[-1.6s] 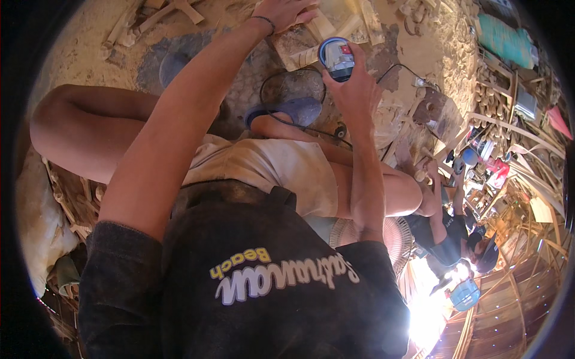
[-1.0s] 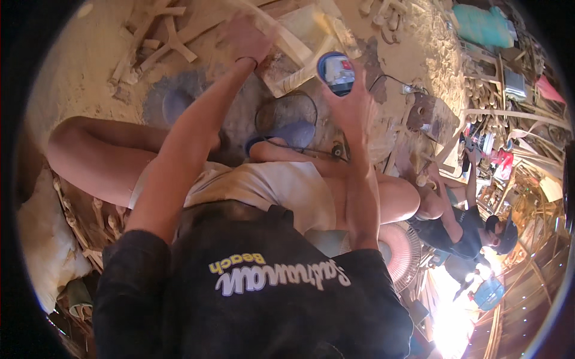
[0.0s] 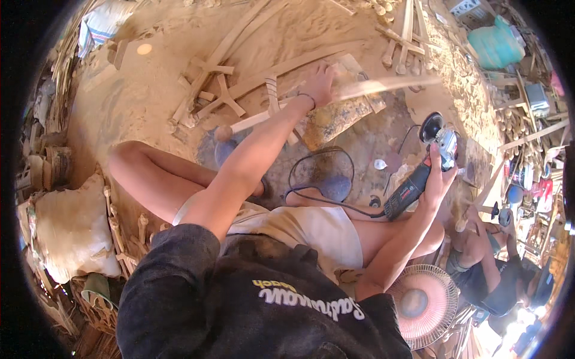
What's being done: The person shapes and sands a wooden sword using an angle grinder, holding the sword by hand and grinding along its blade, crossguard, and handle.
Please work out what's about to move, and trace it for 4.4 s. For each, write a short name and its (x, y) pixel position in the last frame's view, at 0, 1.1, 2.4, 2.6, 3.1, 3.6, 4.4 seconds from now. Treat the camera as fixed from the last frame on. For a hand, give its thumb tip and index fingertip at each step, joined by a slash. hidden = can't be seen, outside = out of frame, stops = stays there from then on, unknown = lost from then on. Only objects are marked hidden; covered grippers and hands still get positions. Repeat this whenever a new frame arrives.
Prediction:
wooden sword: (336, 92) (277, 129) (276, 131) (295, 125) (288, 122) (300, 119) (275, 124)
angle grinder: (429, 166) (293, 116) (288, 122) (322, 116) (390, 125) (257, 121) (351, 113)
left hand: (339, 86)/(335, 71) (257, 151)/(257, 139) (258, 151)/(250, 140) (258, 151)/(251, 139) (247, 148)/(239, 137) (235, 148)/(231, 137) (234, 149)/(229, 141)
right hand: (434, 144)/(438, 148) (284, 127)/(302, 97) (284, 136)/(296, 106) (311, 129)/(325, 103) (373, 109)/(392, 95) (253, 135)/(265, 105) (342, 121)/(355, 101)

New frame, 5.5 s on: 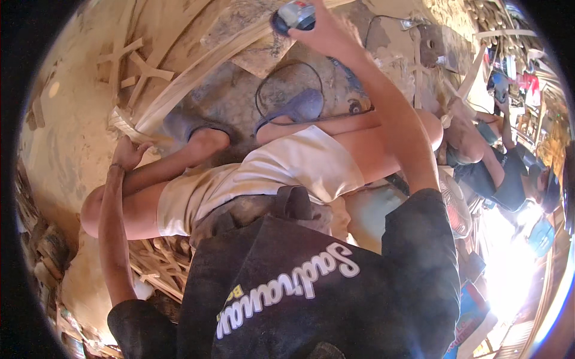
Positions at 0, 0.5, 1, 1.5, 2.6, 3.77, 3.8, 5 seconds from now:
wooden sword: (187, 81) (188, 80) (188, 76) (193, 74) (196, 65) (211, 58) (213, 58) (205, 63)
angle grinder: (298, 17) (333, 11) (307, 14) (389, 46) (349, 13) (173, 104) (176, 103) (171, 108)
left hand: (155, 136)/(150, 133) (148, 139)/(142, 140) (147, 140)/(140, 143) (148, 140)/(143, 141) (142, 120)/(134, 110) (155, 122)/(151, 120) (155, 122)/(151, 121) (158, 119)/(150, 119)
right hand: (299, 36)/(313, 9) (327, 20)/(345, 3) (303, 28)/(319, 9) (355, 9)/outside (322, 13)/outside (183, 119)/(176, 85) (186, 117)/(180, 82) (187, 122)/(184, 81)

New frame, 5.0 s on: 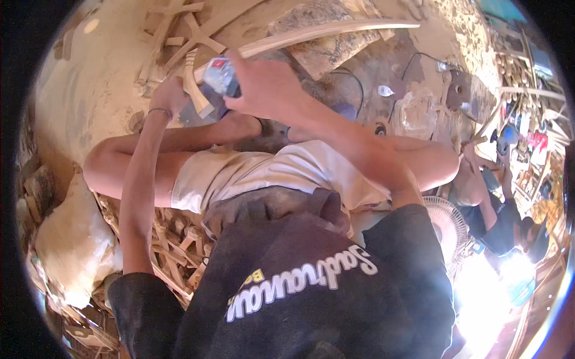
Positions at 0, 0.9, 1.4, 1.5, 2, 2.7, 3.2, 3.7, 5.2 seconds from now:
wooden sword: (254, 48) (216, 63) (212, 64) (220, 61) (205, 59) (208, 59) (209, 61) (222, 56) (247, 54)
angle grinder: (223, 78) (327, 49) (374, 43) (397, 45) (333, 45) (413, 47) (423, 58) (434, 69) (230, 58)
left hand: (191, 89)/(181, 87) (160, 94)/(156, 92) (154, 97)/(150, 98) (159, 94)/(155, 93) (142, 96)/(139, 91) (142, 97)/(140, 92) (142, 99)/(140, 94) (149, 91)/(146, 82) (210, 98)/(202, 75)
right hand: (235, 98)/(243, 56) (326, 64)/(345, 37) (370, 54)/(390, 42) (388, 53)/(412, 42) (338, 59)/(358, 41) (406, 54)/(428, 46) (415, 48)/(431, 42) (426, 44)/(429, 51) (233, 78)/(240, 37)

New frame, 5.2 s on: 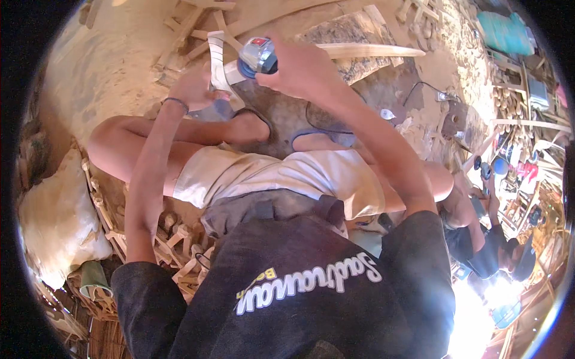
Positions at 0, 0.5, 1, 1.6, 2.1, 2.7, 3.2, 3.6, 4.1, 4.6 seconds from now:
wooden sword: (270, 59) (272, 60) (272, 62) (297, 51) (274, 59) (236, 59) (244, 60) (242, 61) (240, 63) (262, 58)
angle grinder: (261, 57) (363, 50) (408, 67) (273, 59) (422, 75) (320, 56) (407, 61) (421, 77) (422, 90) (413, 93)
left hand: (227, 95)/(223, 71) (226, 94)/(222, 77) (224, 96)/(213, 76) (223, 93)/(219, 79) (219, 93)/(210, 82) (183, 101)/(179, 92) (185, 100)/(179, 92) (184, 103)/(182, 94) (185, 103)/(183, 96) (179, 85)/(175, 76)
right hand: (260, 76)/(272, 40) (355, 60)/(369, 38) (394, 55)/(414, 47) (277, 79)/(290, 52) (411, 60)/(429, 57) (324, 73)/(341, 52) (400, 67)/(416, 55) (412, 61)/(425, 54) (422, 66)/(423, 76) (393, 60)/(410, 54)

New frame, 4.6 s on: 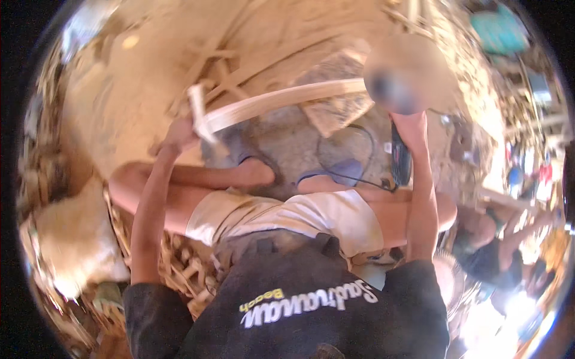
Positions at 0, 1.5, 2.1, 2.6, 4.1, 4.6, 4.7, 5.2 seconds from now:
wooden sword: (255, 106) (252, 110) (261, 105) (266, 101) (216, 115) stops
angle grinder: (399, 121) (299, 107) (407, 98) (252, 121) (345, 103) (398, 99) (402, 100) (408, 106)
left hand: (181, 138)/(178, 129) (204, 139)/(197, 135) (200, 138)/(197, 133) (179, 137)/(178, 135) (153, 144)/(153, 138) (152, 144)/(153, 136) (149, 144)/(150, 137) (151, 145)/(148, 132)
right hand: (373, 91)/(391, 80) (300, 123)/(311, 91) (391, 88)/(409, 77) (257, 143)/(266, 109) (344, 116)/(360, 94) (389, 104)/(408, 90) (391, 101)/(409, 90) (399, 94)/(413, 91)

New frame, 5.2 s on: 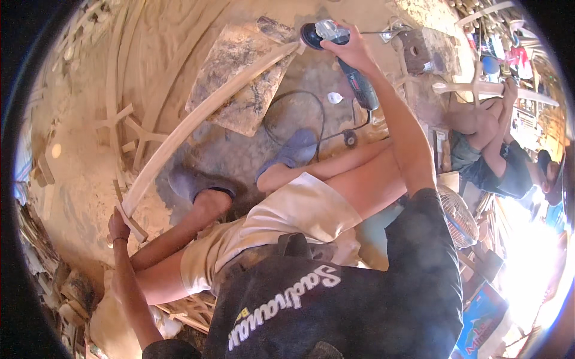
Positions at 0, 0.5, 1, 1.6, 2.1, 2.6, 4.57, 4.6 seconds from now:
wooden sword: (164, 151) (182, 146) (183, 143) (192, 131) (191, 128) (190, 127) (97, 221) (102, 222)
angle grinder: (341, 49) (373, 63) (213, 132) (317, 42) (344, 72) (342, 90) (335, 89) (336, 87)
left hand: (127, 214)/(119, 205) (155, 181)/(132, 167) (177, 157)/(169, 155) (170, 161)/(164, 160) (169, 161)/(163, 158) (169, 162)/(166, 157) (91, 191)/(76, 195) (97, 192)/(81, 195)
right hand: (323, 42)/(341, 30) (354, 45)/(373, 39) (224, 144)/(220, 105) (309, 53)/(335, 24) (321, 49)/(340, 36) (327, 70)/(355, 65) (342, 50)/(344, 52) (342, 50)/(344, 52)

